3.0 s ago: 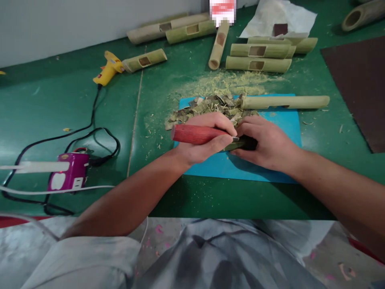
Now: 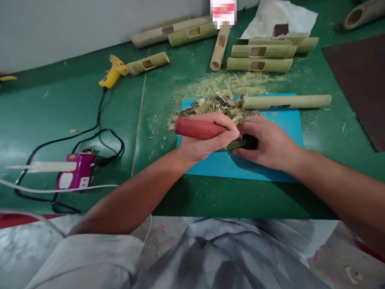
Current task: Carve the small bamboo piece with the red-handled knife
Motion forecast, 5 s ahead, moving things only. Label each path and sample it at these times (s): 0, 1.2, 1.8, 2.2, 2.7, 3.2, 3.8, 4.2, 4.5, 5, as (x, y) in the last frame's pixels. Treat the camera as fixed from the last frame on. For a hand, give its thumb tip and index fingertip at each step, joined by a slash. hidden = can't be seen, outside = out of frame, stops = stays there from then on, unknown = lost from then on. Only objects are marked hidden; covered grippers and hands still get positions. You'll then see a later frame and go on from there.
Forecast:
red-handled carving knife: (205, 130) (201, 139) (202, 137) (209, 141) (196, 143) (206, 136) (208, 135) (199, 136) (195, 134) (206, 135)
left hand: (239, 133)/(235, 135) (235, 136)/(224, 144) (241, 138)/(233, 141) (242, 142)/(237, 146) (230, 137)/(222, 145) (242, 141)/(235, 142) (240, 139)/(237, 141) (233, 134)/(224, 144) (228, 133)/(218, 143) (238, 141)/(240, 140)

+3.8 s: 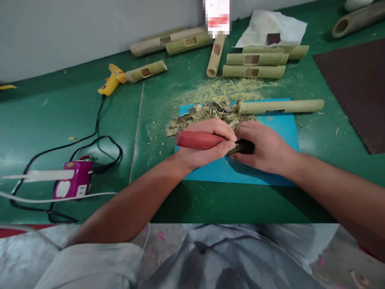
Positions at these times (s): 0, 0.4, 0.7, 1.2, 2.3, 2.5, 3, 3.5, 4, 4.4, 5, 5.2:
red-handled carving knife: (205, 141) (197, 142) (192, 140) (203, 141) (205, 139) (207, 143) (194, 141) (190, 137) (201, 141) (202, 140) (204, 146) (201, 148)
left hand: (237, 145)/(234, 146) (230, 140)/(221, 150) (225, 138)/(216, 149) (233, 147)/(236, 145) (238, 144)/(234, 144) (240, 148)/(234, 150) (237, 144)/(218, 150) (230, 137)/(215, 147) (228, 145)/(229, 141) (232, 145)/(230, 142) (234, 147)/(234, 148) (230, 146)/(227, 150)
right hand: (233, 153)/(239, 149) (234, 154)/(233, 147) (234, 154)/(233, 148) (232, 153)/(236, 148) (232, 153)/(238, 149) (233, 152)/(238, 149) (232, 154)/(233, 148) stops

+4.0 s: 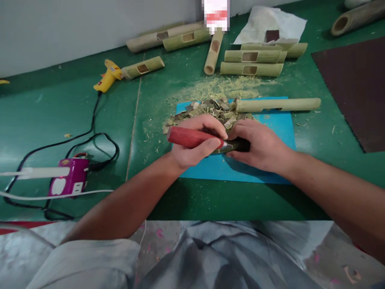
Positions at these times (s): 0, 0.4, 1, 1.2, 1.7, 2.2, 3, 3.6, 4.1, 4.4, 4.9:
red-handled carving knife: (197, 139) (198, 138) (200, 143) (197, 146) (187, 144) (201, 138) (187, 142) (185, 140) (187, 136) stops
left hand: (223, 142)/(225, 138) (227, 142)/(226, 139) (230, 145)/(230, 146) (226, 143)/(223, 148) (220, 139)/(213, 146) (237, 146)/(230, 143) (219, 137)/(211, 145) (216, 136)/(212, 142) (219, 131)/(217, 141) (221, 133)/(215, 142) (221, 131)/(218, 141)

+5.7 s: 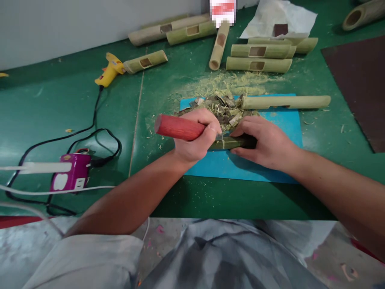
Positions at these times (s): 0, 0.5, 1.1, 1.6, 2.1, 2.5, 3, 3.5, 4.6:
red-handled carving knife: (185, 129) (190, 129) (187, 128) (190, 131) (192, 131) (190, 130) (193, 130) (190, 132) (186, 125)

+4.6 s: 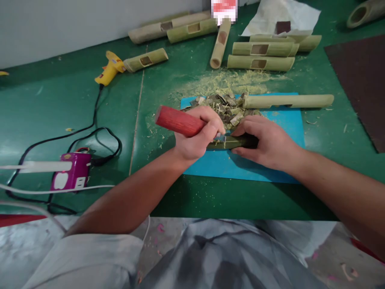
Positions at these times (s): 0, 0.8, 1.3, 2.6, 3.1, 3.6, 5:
red-handled carving knife: (186, 124) (190, 129) (190, 129) (207, 137) stops
small dark green bamboo piece: (235, 142) (235, 143) (235, 142) (245, 142) (247, 143) (246, 143) (243, 143)
left hand: (224, 120)/(221, 134) (226, 127)/(222, 134) (226, 124)/(223, 133) (237, 139)/(234, 145) (243, 140)/(239, 141) (240, 137)/(238, 144) (242, 141)/(239, 143)

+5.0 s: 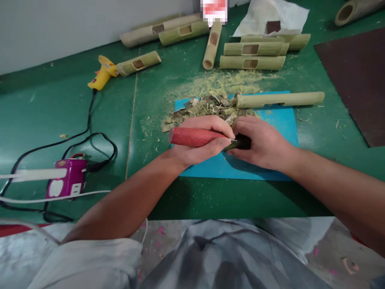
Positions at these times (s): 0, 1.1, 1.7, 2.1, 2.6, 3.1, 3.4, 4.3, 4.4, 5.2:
red-handled carving knife: (201, 137) (201, 138) (202, 141) (196, 148) (195, 136) (196, 136) (190, 136) (197, 138) (198, 141) (179, 131)
small dark green bamboo piece: (238, 143) (239, 143) (242, 142) (237, 142) (237, 142) (237, 142) (234, 142) (239, 143) (239, 142) (229, 143)
left hand: (235, 142)/(232, 143) (235, 140)/(232, 143) (236, 140)/(232, 146) (228, 140)/(221, 147) (230, 136)/(226, 143) (232, 135)/(227, 143) (229, 135)/(217, 145) (233, 138)/(228, 145) (231, 137)/(223, 146) (216, 129)/(213, 139)

